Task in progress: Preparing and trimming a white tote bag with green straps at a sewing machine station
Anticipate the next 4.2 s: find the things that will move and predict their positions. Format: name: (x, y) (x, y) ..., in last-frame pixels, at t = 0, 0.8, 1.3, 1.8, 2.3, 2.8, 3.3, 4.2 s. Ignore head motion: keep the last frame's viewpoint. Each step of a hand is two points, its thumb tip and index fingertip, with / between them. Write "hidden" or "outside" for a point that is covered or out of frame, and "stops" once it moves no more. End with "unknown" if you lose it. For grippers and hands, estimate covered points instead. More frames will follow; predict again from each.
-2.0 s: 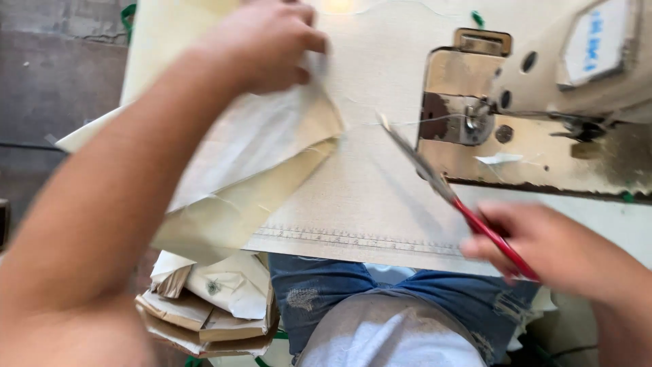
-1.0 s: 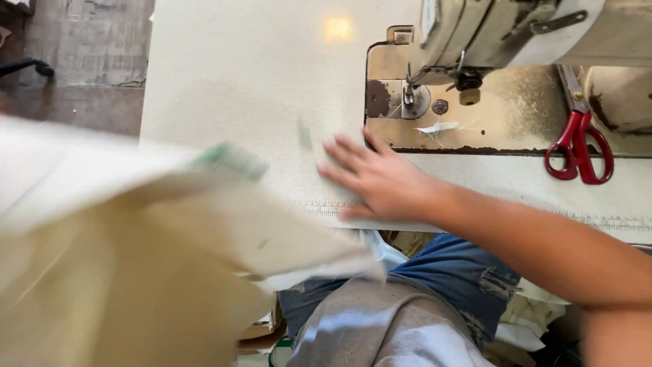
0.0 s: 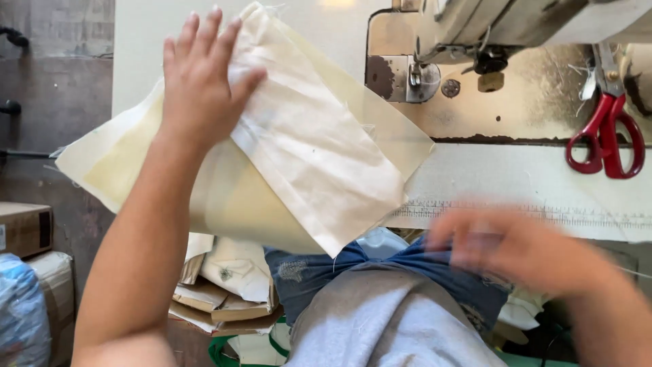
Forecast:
white and cream tote bag with green straps: (260, 143) (309, 176) (296, 174) (296, 171) (287, 168) (304, 181) (300, 179) (302, 192)
left hand: (260, 67)/(234, 23) (211, 132)/(207, 115) (228, 117)/(211, 81) (267, 125)/(242, 75) (403, 191)/(409, 138) (255, 118)/(226, 75) (265, 116)/(231, 78) (275, 130)/(221, 85)
right hand: (456, 218)/(448, 211) (362, 260)/(358, 247) (389, 254)/(383, 241) (384, 263)/(377, 251) (392, 250)/(375, 243) (387, 258)/(378, 246) (404, 257)/(392, 250) (379, 189)/(387, 143)

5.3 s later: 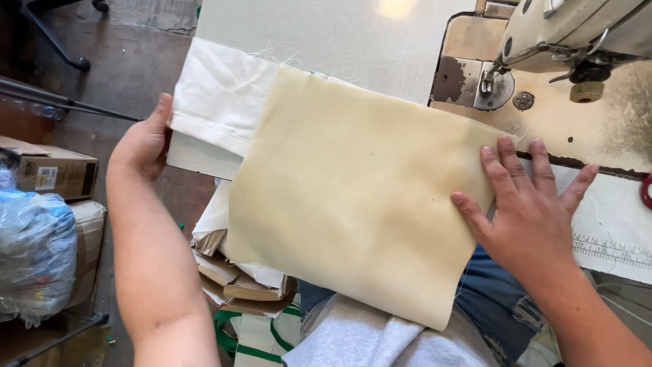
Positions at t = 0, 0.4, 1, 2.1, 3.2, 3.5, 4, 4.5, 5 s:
white and cream tote bag with green straps: (341, 183) (357, 199) (361, 196) (359, 188) (350, 187) (351, 185) (349, 185) (348, 187) (353, 184)
left hand: (159, 94)/(187, 127) (289, 198)/(296, 197) (273, 84)/(267, 99) (272, 87)/(263, 94) (469, 133)/(466, 131) (479, 123)/(472, 126) (482, 163)/(488, 144) (477, 179)/(493, 156) (473, 185)/(489, 157)
right hand: (458, 200)/(486, 150) (460, 208)/(488, 151) (467, 210)/(487, 151) (448, 268)/(437, 258) (433, 265)/(424, 266) (432, 266)/(424, 268) (431, 265)/(423, 267) (430, 266)/(422, 267) (482, 253)/(476, 247)

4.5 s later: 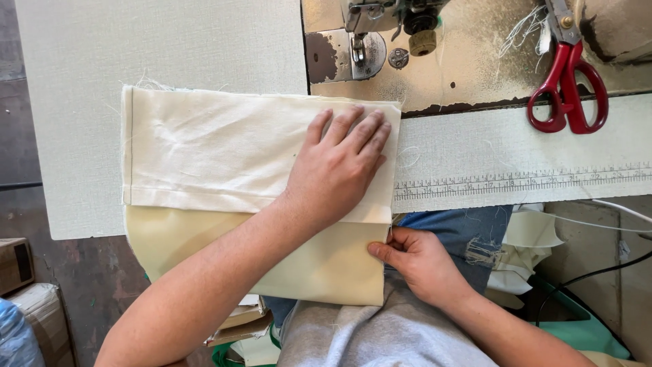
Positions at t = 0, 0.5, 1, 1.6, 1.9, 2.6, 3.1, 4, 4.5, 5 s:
white and cream tote bag with green straps: (260, 199) (259, 197) (258, 196) (267, 198) (266, 184) (262, 182) (258, 184) (245, 184) (237, 171) (236, 165)
left hand: (380, 151)/(387, 125) (378, 159)/(384, 126) (377, 168)/(377, 140) (185, 115)/(166, 85) (162, 119)/(107, 91) (119, 100)/(118, 109) (112, 104)/(97, 104) (365, 142)/(363, 106) (356, 126)/(354, 94) (357, 123)/(357, 92)
right hand: (371, 247)/(365, 250) (405, 224)/(402, 217) (401, 121)/(404, 117) (377, 171)/(380, 115) (363, 147)/(363, 94) (369, 140)/(373, 109) (365, 148)/(368, 113) (391, 91)/(416, 73) (381, 77)/(389, 46) (378, 78)/(370, 41)

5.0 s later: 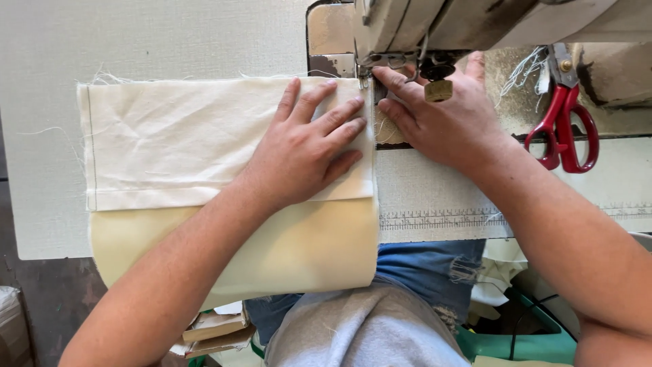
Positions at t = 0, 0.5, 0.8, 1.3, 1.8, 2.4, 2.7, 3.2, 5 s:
white and cream tote bag with green straps: (232, 189) (228, 185) (233, 189) (229, 191) (249, 185) (235, 191) (231, 187) (228, 160) (222, 106)
left hand: (360, 150)/(361, 119) (360, 151)/(363, 115) (347, 190)/(346, 178) (354, 190)/(352, 188) (159, 113)/(106, 77) (359, 170)/(355, 127) (361, 176)/(354, 125) (363, 150)/(355, 89) (373, 100)/(358, 35)
right hand: (382, 104)/(375, 66) (380, 111)/(380, 63) (376, 224)/(380, 205) (367, 233)/(368, 215) (362, 237)/(358, 194) (363, 240)/(363, 209) (364, 249)/(366, 223) (361, 225)/(364, 190) unknown

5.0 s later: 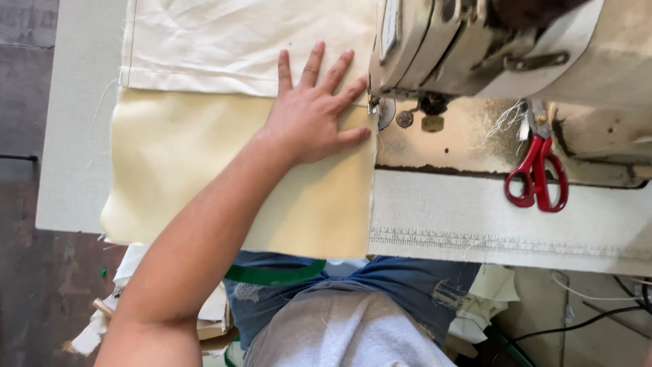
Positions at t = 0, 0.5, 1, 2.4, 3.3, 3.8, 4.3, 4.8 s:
red-handled scissors: (539, 151) (539, 151) (539, 151) (297, 189) (450, 196) (547, 163) stops
white and cream tote bag with green straps: (244, 117) (203, 88) (158, 154) (156, 211) (100, 212) (149, 228) (213, 250) (299, 279)
left hand: (375, 130)/(368, 76) (331, 93)/(317, 33) (285, 123)/(289, 79) (253, 159)/(212, 117) (239, 248)/(227, 202) unknown

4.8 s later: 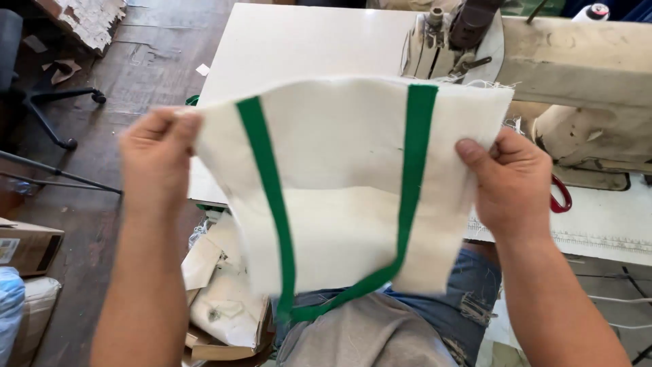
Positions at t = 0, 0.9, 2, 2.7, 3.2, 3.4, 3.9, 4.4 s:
white and cream tote bag with green straps: (346, 189) (343, 203) (341, 193) (340, 185) stops
left hand: (193, 116)/(190, 108) (275, 124)/(266, 126) (363, 173)/(355, 128) (394, 184)/(394, 141) (396, 178)/(395, 135) (397, 183)/(397, 140) (395, 183)/(399, 141) (396, 178)/(400, 135)
right hand: (463, 145)/(464, 133) (430, 164)/(441, 156) (385, 192)/(397, 148) (396, 170)/(400, 134) (396, 162)/(401, 127) (395, 164)/(402, 128) (396, 161)/(402, 126) (599, 176)/(629, 178)

